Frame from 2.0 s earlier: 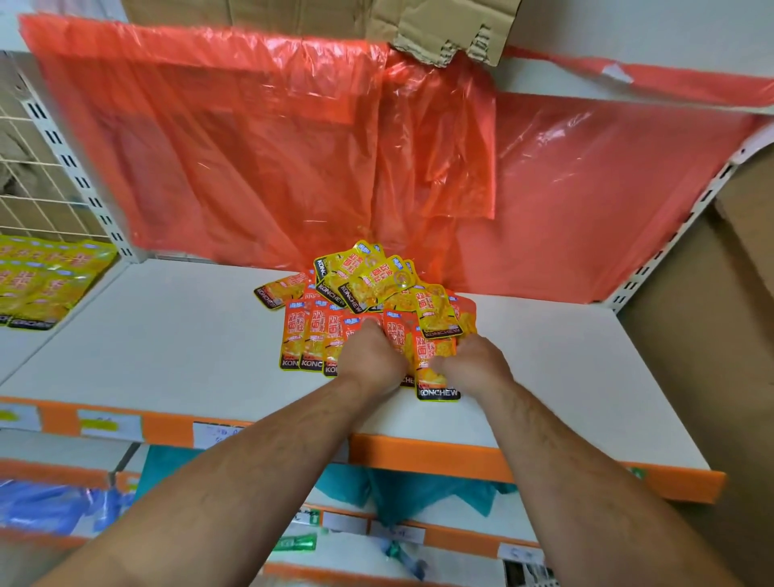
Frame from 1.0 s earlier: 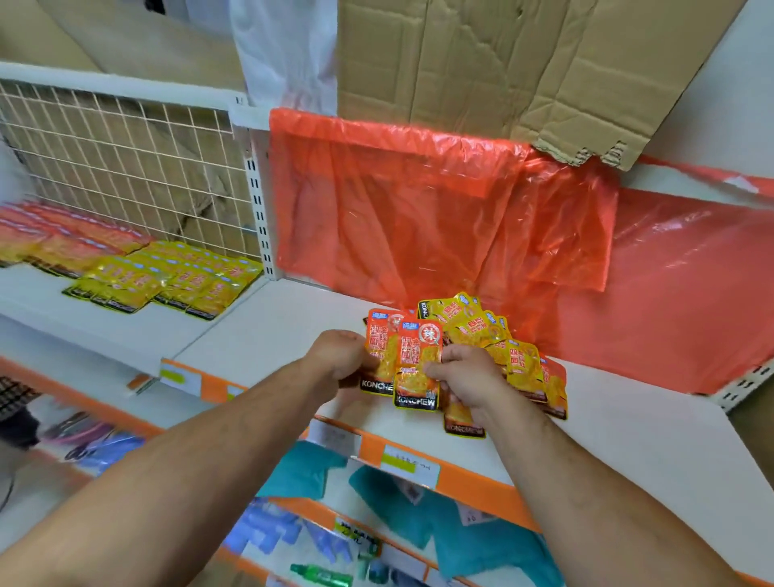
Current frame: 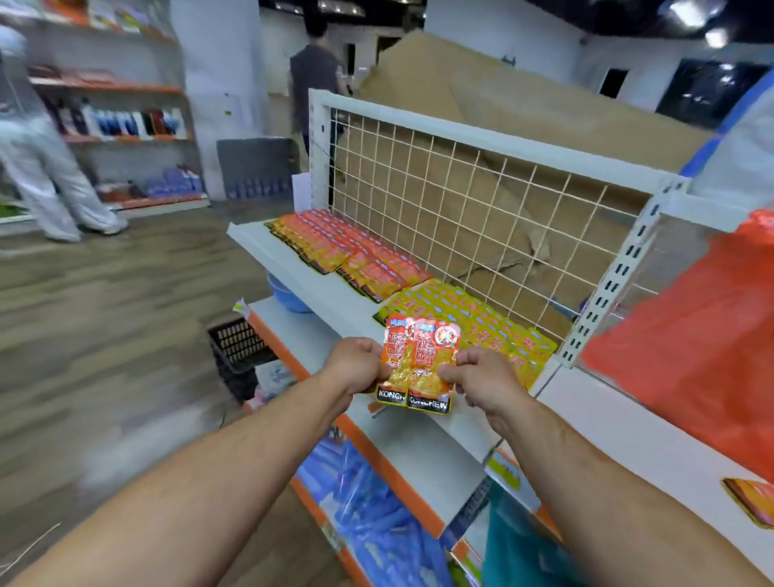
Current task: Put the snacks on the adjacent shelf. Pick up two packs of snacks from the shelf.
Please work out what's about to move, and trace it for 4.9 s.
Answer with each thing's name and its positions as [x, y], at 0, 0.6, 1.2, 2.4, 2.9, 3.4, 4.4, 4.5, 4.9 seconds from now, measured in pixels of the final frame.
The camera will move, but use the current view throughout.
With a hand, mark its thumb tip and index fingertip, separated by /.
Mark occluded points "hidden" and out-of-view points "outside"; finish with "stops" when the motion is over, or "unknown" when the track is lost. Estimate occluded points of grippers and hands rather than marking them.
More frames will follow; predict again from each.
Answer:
red snack pack: [397, 361] [352, 284] [339, 267] [335, 265] [328, 257] [325, 257] [321, 254] [321, 254] hidden
red snack pack: [433, 366] [381, 289] [366, 272] [354, 271] [348, 272] [346, 275] [340, 270] stops
left hand: [384, 374]/[385, 362] [344, 291]/[340, 283] [331, 265]/[326, 257] [325, 251]/[325, 246] [323, 237]/[338, 230] [319, 237]/[336, 229] [358, 293]/[388, 282] [369, 312]/[403, 302] [421, 392]/[461, 379]
right hand: [436, 373]/[455, 370] [384, 288]/[402, 283] [366, 268]/[374, 264] [349, 268]/[356, 265] [344, 268]/[347, 267] [343, 267]/[350, 272] [356, 307]/[395, 302] [366, 323]/[410, 322] [420, 408]/[482, 411]

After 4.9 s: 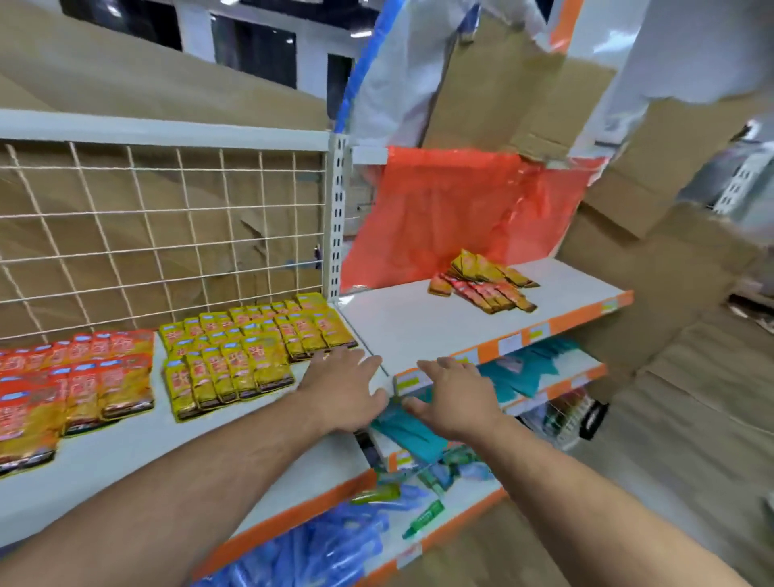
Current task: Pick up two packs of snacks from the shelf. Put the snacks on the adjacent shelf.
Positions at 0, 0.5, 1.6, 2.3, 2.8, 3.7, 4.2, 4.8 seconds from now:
red snack pack: hidden hidden [507, 290] [510, 297] [519, 299] [495, 301] [416, 354] [247, 370]
red snack pack: hidden hidden [515, 290] [519, 302] [529, 297] [509, 294] [442, 338] [283, 342]
left hand: [384, 388]/[378, 354] [482, 346]/[473, 323] [509, 294]/[495, 294] [515, 307]/[499, 304] [511, 306]/[514, 305] [487, 318]/[490, 309] [402, 370]/[413, 361] [233, 387]/[224, 384]
right hand: [401, 395]/[419, 354] [493, 351]/[503, 326] [516, 295]/[514, 285] [521, 306]/[518, 292] [524, 304]/[533, 293] [507, 298]/[513, 292] [443, 341]/[446, 330] [282, 346]/[289, 331]

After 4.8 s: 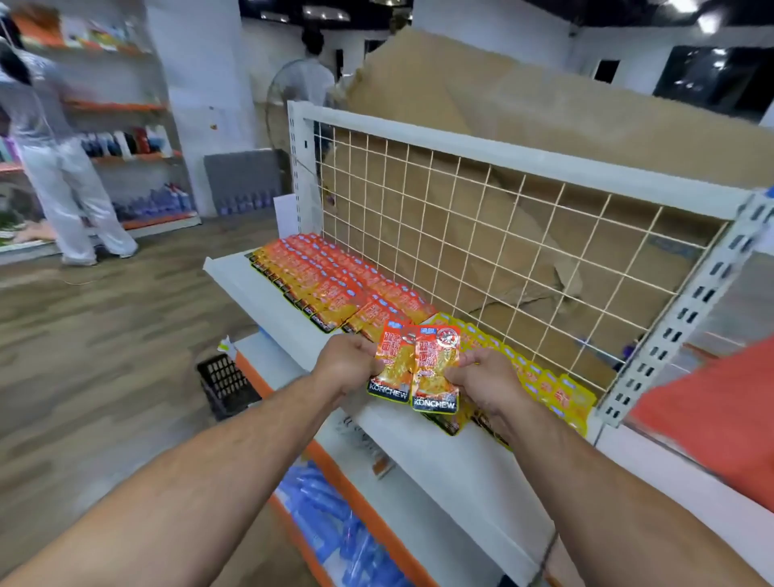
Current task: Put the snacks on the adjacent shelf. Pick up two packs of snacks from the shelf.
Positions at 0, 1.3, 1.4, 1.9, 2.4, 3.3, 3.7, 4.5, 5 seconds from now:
red snack pack: [393, 361] [333, 305] [335, 306] [331, 305] [327, 301] [322, 299] [320, 298] hidden hidden
red snack pack: [437, 368] [366, 311] [367, 311] [362, 321] [357, 325] [353, 321] stops
left hand: [379, 364]/[375, 355] [327, 305]/[321, 297] [327, 304]/[326, 295] [340, 284]/[347, 274] [337, 283]/[353, 267] [359, 310]/[380, 293] [407, 357]/[434, 336] outside outside
right hand: [441, 373]/[456, 367] [368, 315]/[373, 306] [369, 314]/[374, 307] [364, 325]/[369, 317] [357, 316]/[364, 324] [370, 322]/[385, 328] [410, 376]/[450, 360] outside outside

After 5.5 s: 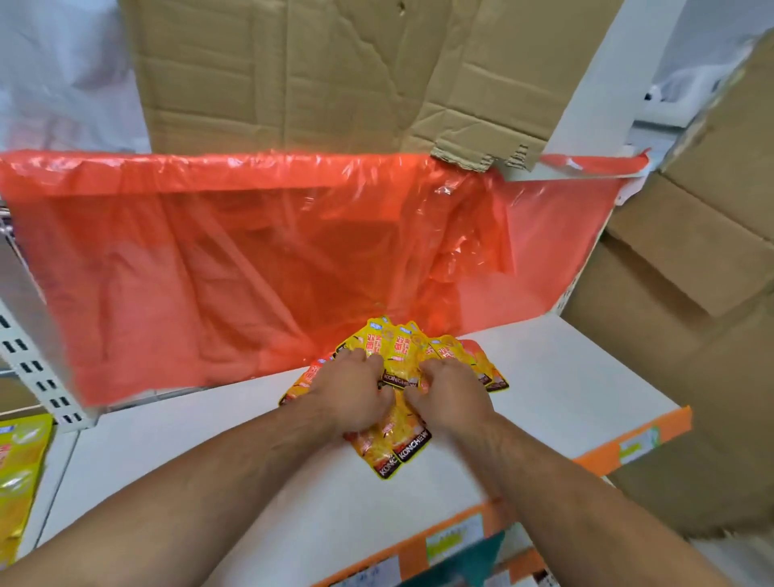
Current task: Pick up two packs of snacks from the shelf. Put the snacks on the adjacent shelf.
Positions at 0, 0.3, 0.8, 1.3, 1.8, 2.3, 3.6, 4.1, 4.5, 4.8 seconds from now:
yellow snack pack: [373, 345] [368, 346] [367, 360] [316, 409] [112, 554] outside outside outside outside outside
yellow snack pack: [402, 356] [403, 354] [401, 359] [350, 387] [184, 495] outside outside outside outside outside
left hand: [389, 386]/[375, 369] [375, 358]/[363, 354] [370, 370]/[373, 365] [322, 434]/[318, 421] outside outside outside outside outside outside
right hand: [402, 387]/[419, 378] [402, 358]/[428, 344] [405, 367]/[420, 361] [355, 392]/[389, 383] [189, 510]/[219, 492] outside outside outside outside outside

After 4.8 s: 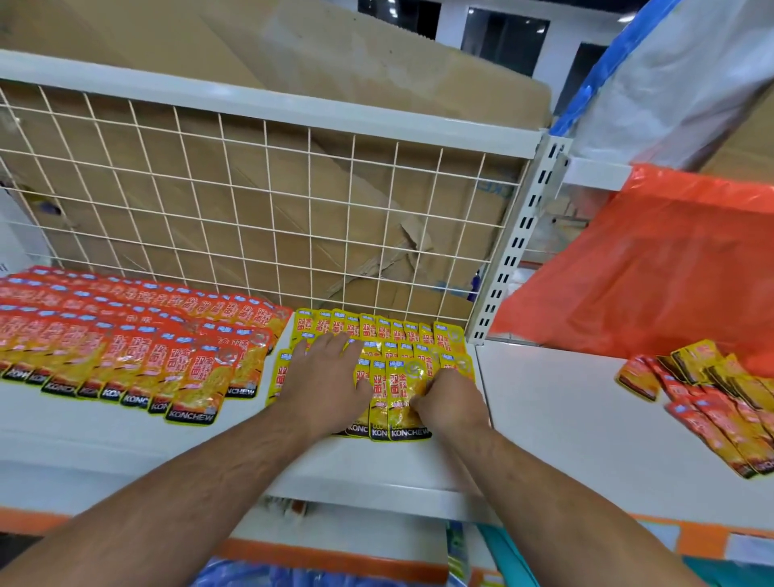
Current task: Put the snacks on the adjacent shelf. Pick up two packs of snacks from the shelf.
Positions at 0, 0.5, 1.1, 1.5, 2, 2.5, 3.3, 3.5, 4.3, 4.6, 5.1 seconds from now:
red snack pack: [710, 439] [710, 439] [710, 439] [710, 439] [710, 439] [710, 439] [711, 441] [706, 440] [692, 441] [644, 464] [459, 539]
red snack pack: [741, 436] [741, 436] [741, 436] [741, 436] [741, 436] [741, 436] [743, 442] [750, 442] [735, 446] [669, 451] [519, 528]
left hand: [368, 374]/[361, 335] [384, 381]/[381, 340] [541, 461]/[535, 411] [748, 538]/[716, 472] outside/[751, 462] [757, 451]/[717, 417] [728, 464]/[706, 438] [717, 458]/[697, 436] [685, 460]/[704, 461] [632, 483]/[657, 492] [443, 568]/[459, 581]
right hand: [420, 400]/[428, 401] [422, 393]/[429, 391] [554, 483]/[570, 432] outside/[772, 498] outside [755, 450]/[744, 416] [750, 464]/[757, 443] [754, 461]/[765, 445] [741, 458]/outside [693, 469]/[694, 473] [530, 533]/[585, 546]

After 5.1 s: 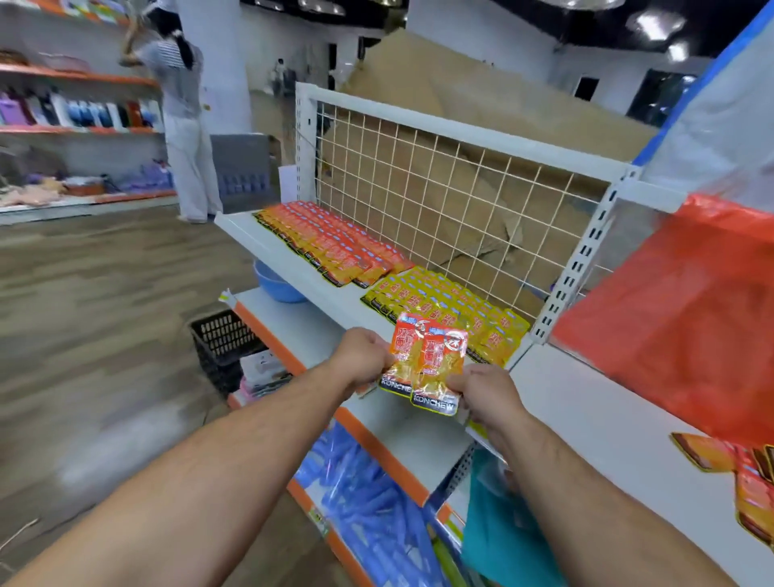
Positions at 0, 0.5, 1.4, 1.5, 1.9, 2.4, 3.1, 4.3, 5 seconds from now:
red snack pack: [404, 355] [321, 297] [250, 219] [248, 216] [253, 208] [259, 219] [258, 218] [248, 210] [252, 211]
red snack pack: [440, 369] [353, 297] [271, 215] [267, 212] [268, 202] [270, 204] [260, 206] [261, 218] [263, 210]
left hand: [389, 364]/[389, 361] [302, 299]/[302, 295] [234, 217]/[233, 209] [231, 213]/[230, 206] [238, 202]/[238, 197] [242, 209]/[240, 210] [245, 209]/[241, 209] [249, 190]/[261, 184] [252, 195]/[270, 193]
right hand: [449, 384]/[469, 389] [355, 303]/[373, 302] [273, 220]/[282, 214] [271, 217]/[278, 212] [272, 205]/[273, 202] [271, 208]/[270, 204] [261, 210]/[258, 206] [264, 218]/[270, 220] [256, 208]/[276, 207]

